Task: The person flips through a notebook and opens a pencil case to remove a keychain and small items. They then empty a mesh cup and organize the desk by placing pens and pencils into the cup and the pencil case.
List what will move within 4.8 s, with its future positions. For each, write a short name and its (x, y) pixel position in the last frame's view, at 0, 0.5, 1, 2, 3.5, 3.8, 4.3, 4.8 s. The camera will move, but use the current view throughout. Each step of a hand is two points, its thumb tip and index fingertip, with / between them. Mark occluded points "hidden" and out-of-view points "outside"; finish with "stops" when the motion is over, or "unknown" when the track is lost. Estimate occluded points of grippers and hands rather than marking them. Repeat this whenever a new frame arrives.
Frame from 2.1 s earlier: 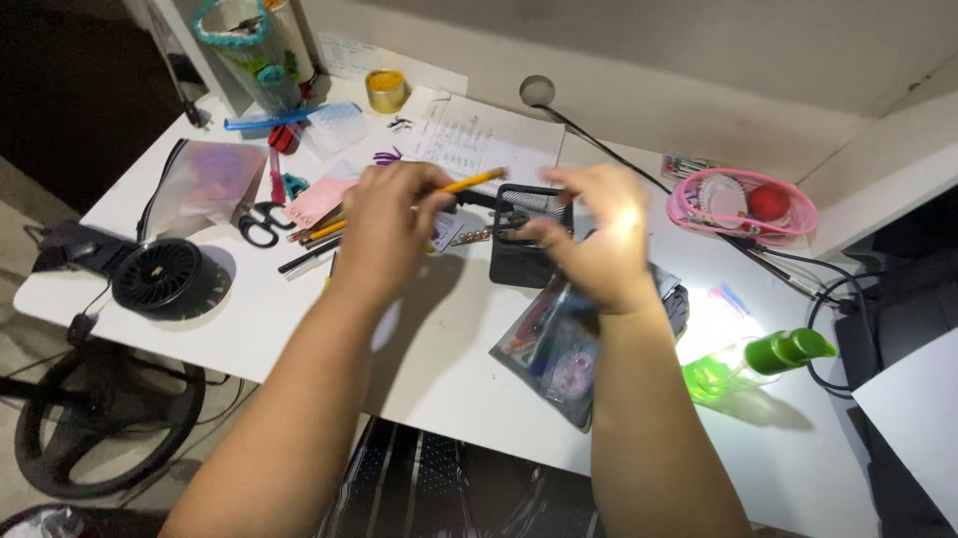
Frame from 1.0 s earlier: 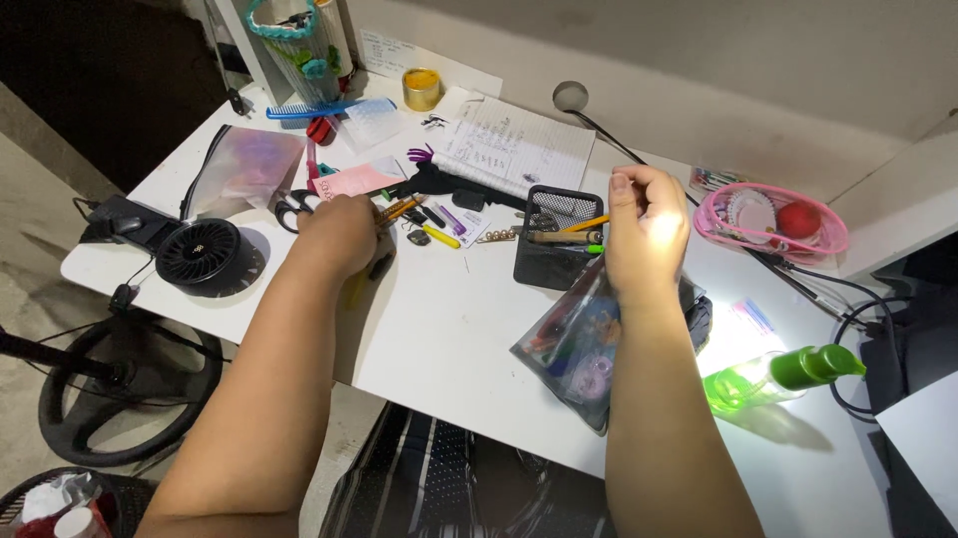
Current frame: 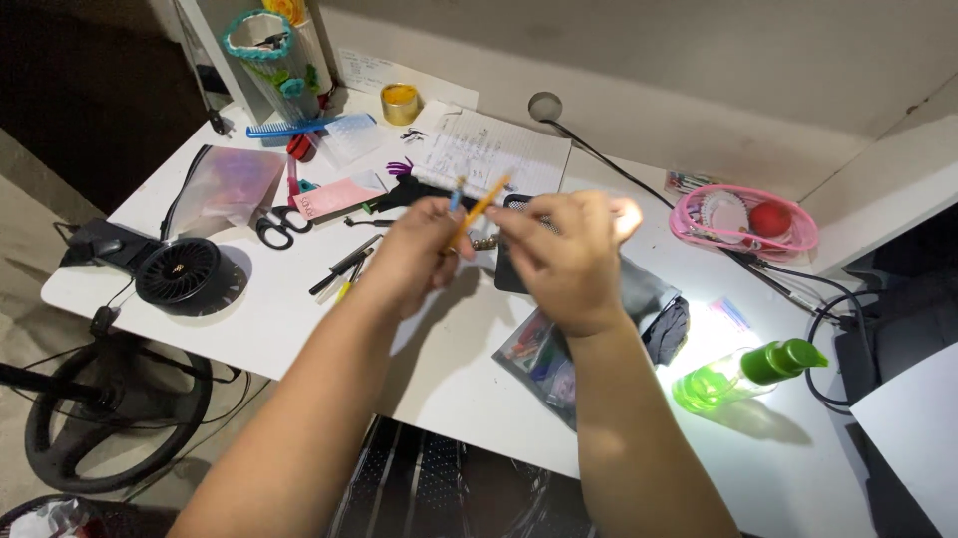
orange-yellow pencil: (481, 208) (605, 198) (582, 218) (516, 214) stops
blue and yellow pen: (454, 209) (439, 213) (451, 238) (529, 207) hidden hidden hidden hidden
black cosmetic pencil: (338, 271) (338, 271) (338, 271) (338, 271) (303, 276) (309, 283) (298, 303) (373, 311)
small black cap: (365, 278) (365, 278) (365, 278) (365, 278) hidden (410, 298) (425, 277) (454, 257)
yellow-handled screwdriver: (346, 288) (346, 288) (346, 288) (346, 288) (310, 306) (349, 360) stops
left hand: (458, 218)/(462, 216) (437, 224)/(453, 220) (444, 244)/(450, 217) (415, 221)/(434, 201) (321, 299)/(316, 291) (314, 299)/(310, 276) (321, 315)/(330, 300) (377, 328)/(368, 324)
right hand: (511, 238)/(498, 218) (592, 190)/(582, 185) (592, 199)/(581, 196) (569, 198)/(562, 208) (388, 312)/(392, 296) (405, 311)/(409, 270) (412, 289)/(407, 260) (446, 259)/(452, 238)

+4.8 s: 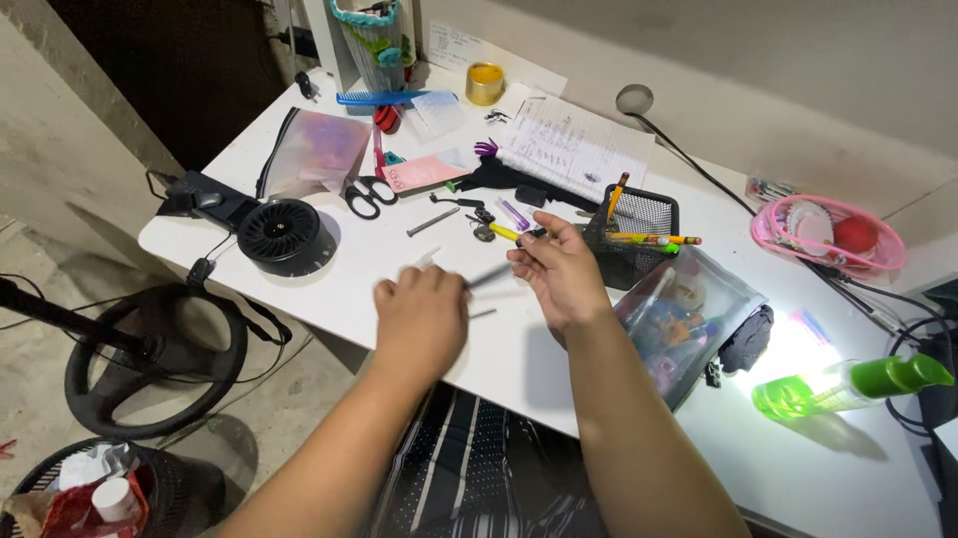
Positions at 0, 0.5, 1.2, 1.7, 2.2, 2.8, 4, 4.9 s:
black cosmetic pencil: (485, 278) (484, 248) (477, 252) (568, 229) (699, 191) hidden hidden hidden
small black cap: (531, 236) (536, 223) (515, 248) (593, 216) (716, 175) hidden hidden hidden
black mesh cup: (633, 236) (633, 236) (633, 236) (633, 236) (633, 236) (608, 239) (626, 244) (626, 244)
short yellow marker: (504, 232) (504, 232) (504, 232) (504, 232) (504, 232) (504, 232) (492, 229) (484, 227)
left hand: (464, 297)/(454, 293) (466, 276)/(461, 269) (452, 272)/(458, 259) (459, 299)/(454, 225) (444, 274)/(455, 236) (449, 279)/(459, 242) (418, 263)/(411, 221) (450, 254)/(439, 215)
right hand: (529, 237)/(533, 218) (542, 225)/(545, 199) (497, 251)/(491, 238) (551, 239)/(558, 227) (684, 195)/(701, 181) (620, 207)/(645, 227) (502, 229)/(486, 211) (489, 237)/(480, 235)

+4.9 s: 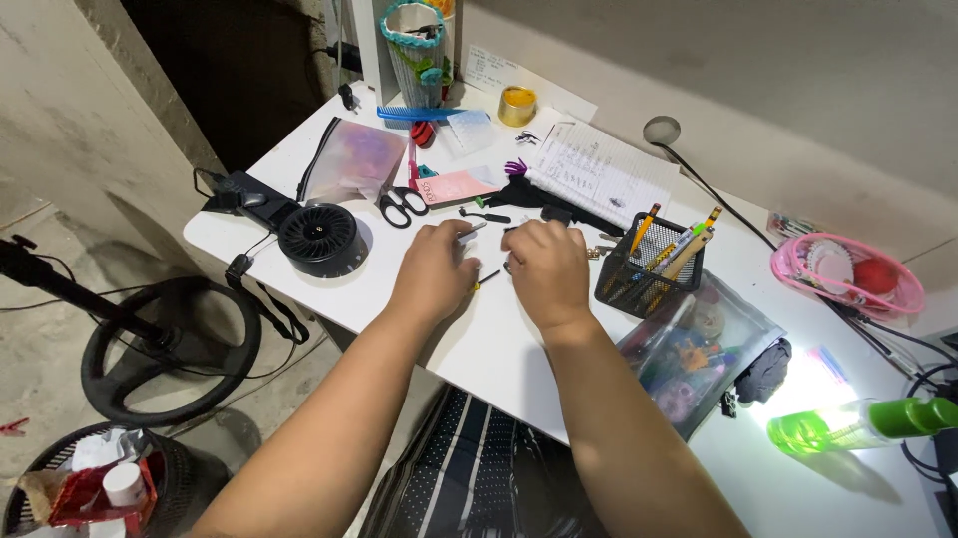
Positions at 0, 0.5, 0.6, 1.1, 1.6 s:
short yellow marker: (510, 240) (507, 239) (506, 238) (522, 256) (514, 258)
left hand: (476, 264)/(468, 226) (501, 240)/(503, 238) (500, 236)/(502, 230) (447, 185)/(416, 163) (439, 173)/(419, 173)

